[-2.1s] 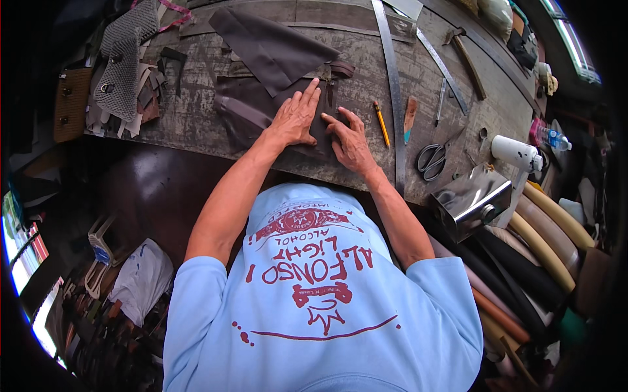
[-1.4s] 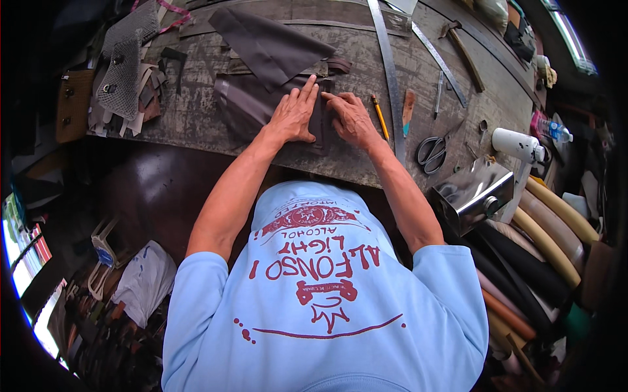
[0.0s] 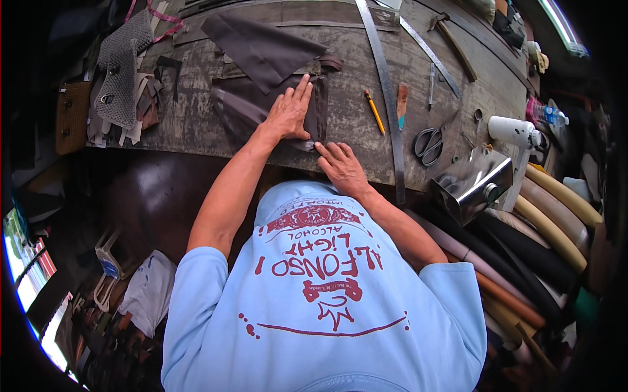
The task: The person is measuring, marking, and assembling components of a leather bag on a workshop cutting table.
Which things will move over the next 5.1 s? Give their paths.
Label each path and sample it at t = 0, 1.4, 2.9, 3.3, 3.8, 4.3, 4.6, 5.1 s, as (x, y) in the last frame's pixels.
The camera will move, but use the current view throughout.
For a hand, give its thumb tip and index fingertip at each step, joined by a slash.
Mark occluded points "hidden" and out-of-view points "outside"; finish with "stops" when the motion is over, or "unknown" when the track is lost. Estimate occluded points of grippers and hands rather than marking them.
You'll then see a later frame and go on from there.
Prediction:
brown leather bag piece with zipper strips: (272, 76) (270, 78) (269, 77) (273, 79) (273, 79) (271, 62) (269, 40) (101, 63)
left hand: (304, 137)/(310, 84) (309, 140)/(316, 88) (300, 102)/(312, 81) (255, 83)/(267, 70) (262, 93)/(266, 88) outside outside unknown
right hand: (327, 167)/(324, 160) (336, 120)/(330, 107) (305, 158)/(303, 137) (309, 158)/(307, 139) (308, 163)/(307, 142) (303, 165)/(310, 143) (320, 144)/(327, 124) (362, 39)/(372, 29)

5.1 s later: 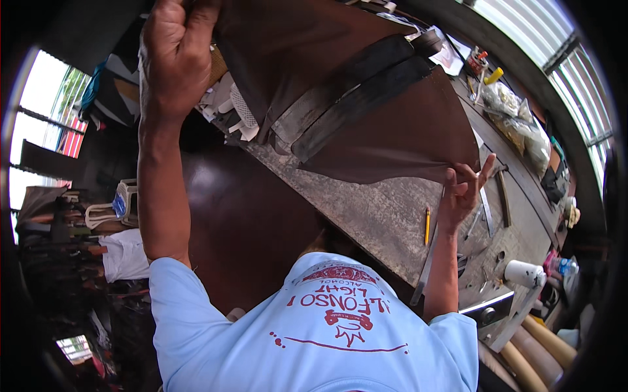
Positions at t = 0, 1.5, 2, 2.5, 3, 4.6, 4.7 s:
brown leather bag piece with zipper strips: (348, 93) (188, 50) (218, 12) (194, 24) (204, 28) outside outside
left hand: outside (179, 108)/(182, 105) (199, 79)/(222, 71) (214, 74)/(223, 71) (203, 94)/(214, 83) (295, 42)/(314, 49) (295, 41)/(317, 50)
right hand: (448, 169)/(456, 165) outside unknown

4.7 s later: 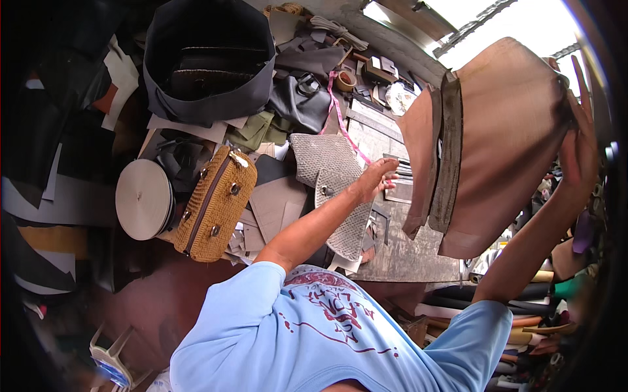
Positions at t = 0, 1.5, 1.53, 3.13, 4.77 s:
brown leather bag piece with zipper strips: (471, 152) (324, 93) (328, 93) stops
gray woven panel with metal clasps: (343, 214) (343, 214) (343, 214) (344, 206) (436, 256)
left hand: (399, 163)/(399, 162) (266, 70)/(262, 59) (265, 69)/(262, 59) (317, 207)/(311, 209) (417, 278)/(424, 271)
right hand: (573, 93)/(565, 65) (376, 103)/(391, 96) (376, 104)/(391, 96) (331, 369)/(339, 370) (435, 278)/(447, 272)

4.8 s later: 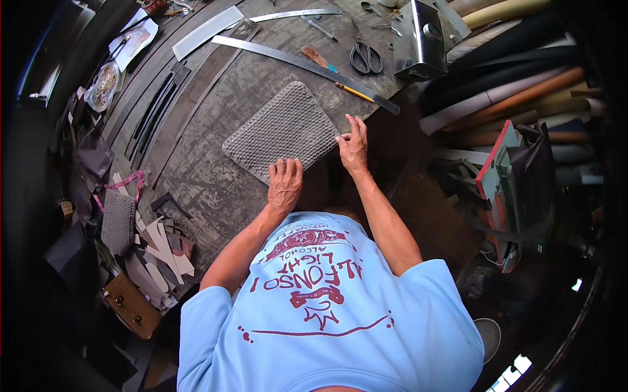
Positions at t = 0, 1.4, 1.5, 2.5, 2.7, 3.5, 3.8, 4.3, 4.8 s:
long beige pattern strip: (162, 249) (162, 249) (162, 249) (162, 249) (162, 249) (128, 264) (184, 187) (303, 153) (303, 156)
left hand: (296, 175)/(297, 158) (325, 161)/(322, 147) (327, 160)/(323, 147) (141, 220)/(134, 221) (156, 214)/(148, 218) (134, 284)/(131, 279) (175, 243)/(168, 220) (276, 196)/(275, 174) (312, 164)/(312, 145)
right hand: (339, 137)/(347, 114) (413, 175)/(415, 172) (412, 175)/(413, 172) (394, 199)/(398, 193) (391, 205)/(395, 199) (384, 211)/(387, 205) (384, 181)/(388, 174) (409, 115)/(410, 108) (401, 95)/(404, 90)

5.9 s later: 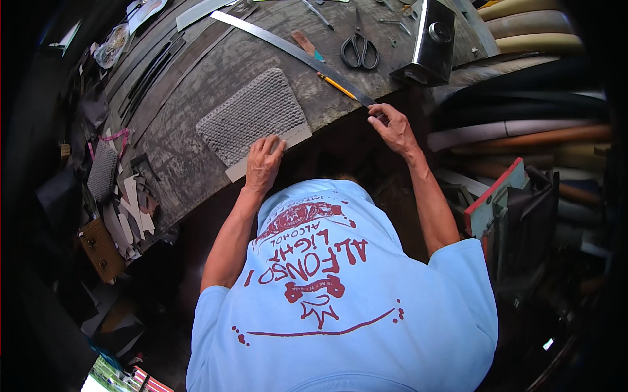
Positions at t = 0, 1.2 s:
long beige pattern strip: (269, 151) (248, 139)
left hand: (281, 154)/(284, 142) (255, 145)/(255, 129)
right hand: (373, 121)/(372, 112) (315, 155)/(314, 144)

